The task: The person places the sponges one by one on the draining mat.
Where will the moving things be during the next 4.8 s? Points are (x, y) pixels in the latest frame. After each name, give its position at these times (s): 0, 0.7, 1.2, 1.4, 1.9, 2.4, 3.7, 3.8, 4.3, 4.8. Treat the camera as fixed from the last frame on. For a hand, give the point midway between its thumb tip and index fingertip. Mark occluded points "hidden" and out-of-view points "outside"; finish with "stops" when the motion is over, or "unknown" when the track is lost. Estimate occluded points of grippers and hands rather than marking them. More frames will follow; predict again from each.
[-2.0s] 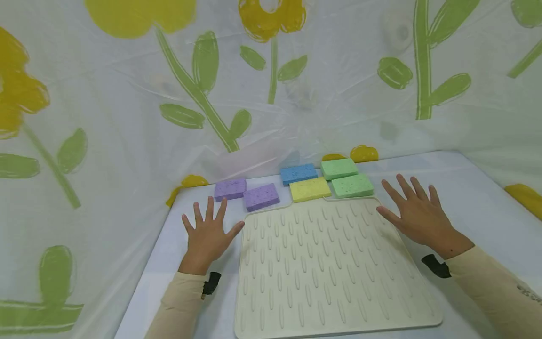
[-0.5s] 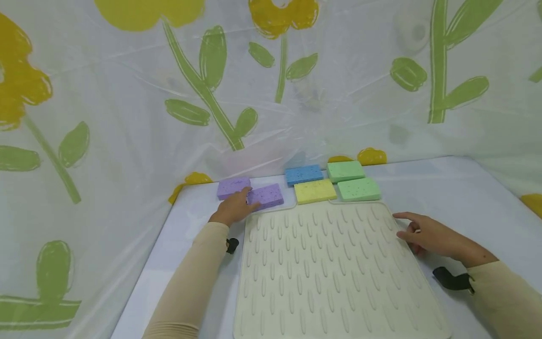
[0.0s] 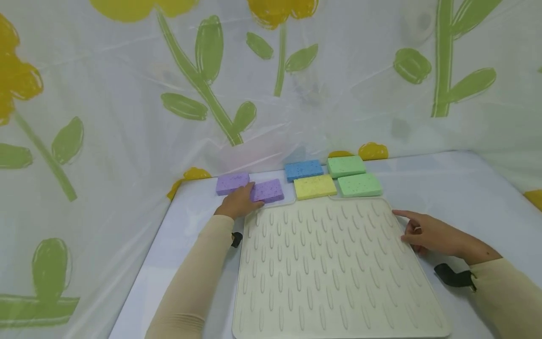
purple sponge: (267, 191) (267, 192) (267, 192) (267, 192) (263, 194) (266, 200) (269, 220) stops
left hand: (256, 194) (255, 195) (255, 195) (256, 195) (252, 195) (254, 203) (258, 222) stops

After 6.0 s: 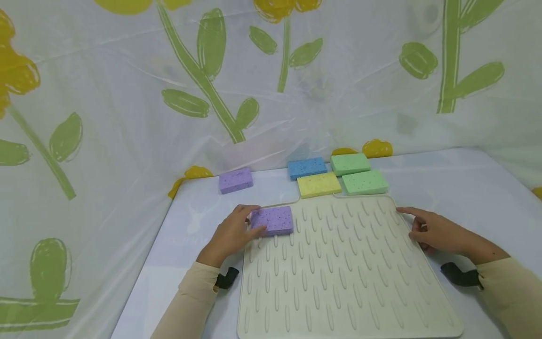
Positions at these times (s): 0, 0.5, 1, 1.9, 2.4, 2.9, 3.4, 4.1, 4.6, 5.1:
left hand: (261, 218) (255, 212) (248, 207) (243, 187) (243, 182) (241, 180) (238, 183) (237, 186) (233, 191) (230, 194)

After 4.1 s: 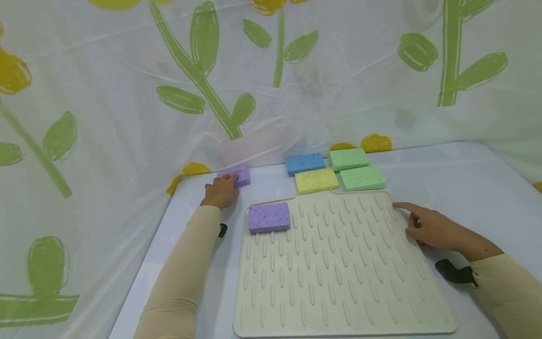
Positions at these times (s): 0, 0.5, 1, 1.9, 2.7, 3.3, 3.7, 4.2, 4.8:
purple sponge: (236, 176) (237, 183) (236, 186) (228, 190) (243, 222) (262, 252) (268, 258) (274, 259) (274, 258)
left hand: (234, 182) (230, 187) (228, 191) (221, 194) (238, 228) (256, 257) (262, 263) (269, 263) (270, 263)

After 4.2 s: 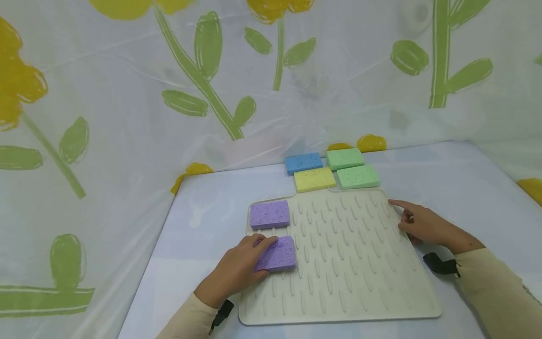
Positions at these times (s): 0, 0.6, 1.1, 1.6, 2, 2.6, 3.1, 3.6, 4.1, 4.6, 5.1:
left hand: (271, 257) (272, 257) (272, 256) (263, 235) (236, 214) (245, 226) stops
right hand: (393, 214) (394, 213) (393, 214) (394, 214) (393, 214) (393, 214) (391, 214) (377, 191) (361, 179) (353, 177) (354, 177)

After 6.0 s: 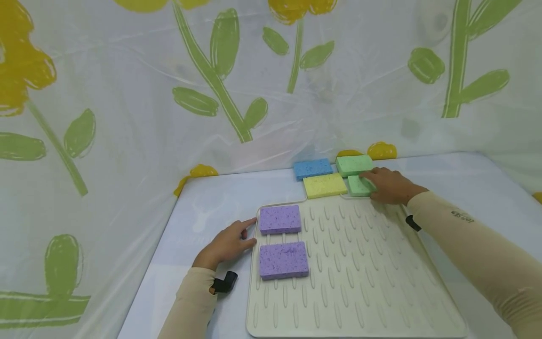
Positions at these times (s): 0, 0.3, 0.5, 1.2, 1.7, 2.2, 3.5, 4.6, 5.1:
green sponge: (362, 186) (362, 184) (362, 183) (353, 185) (340, 198) (329, 209) (319, 216) (323, 217) (327, 217)
right hand: (365, 186) (364, 185) (365, 183) (356, 187) (344, 199) (333, 209) (322, 218) (324, 213) (348, 185)

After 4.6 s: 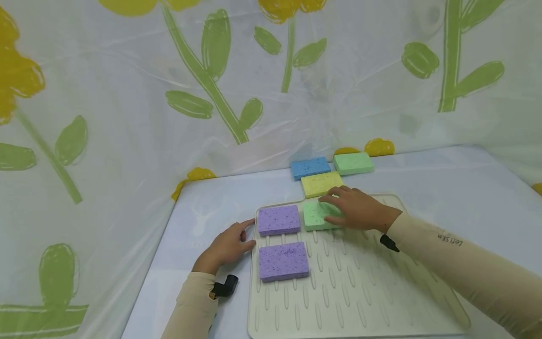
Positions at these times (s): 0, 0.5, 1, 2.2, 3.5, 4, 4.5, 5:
right hand: (322, 212) (346, 183) (358, 172) (351, 164) (349, 166) (353, 168) (355, 171) (357, 172)

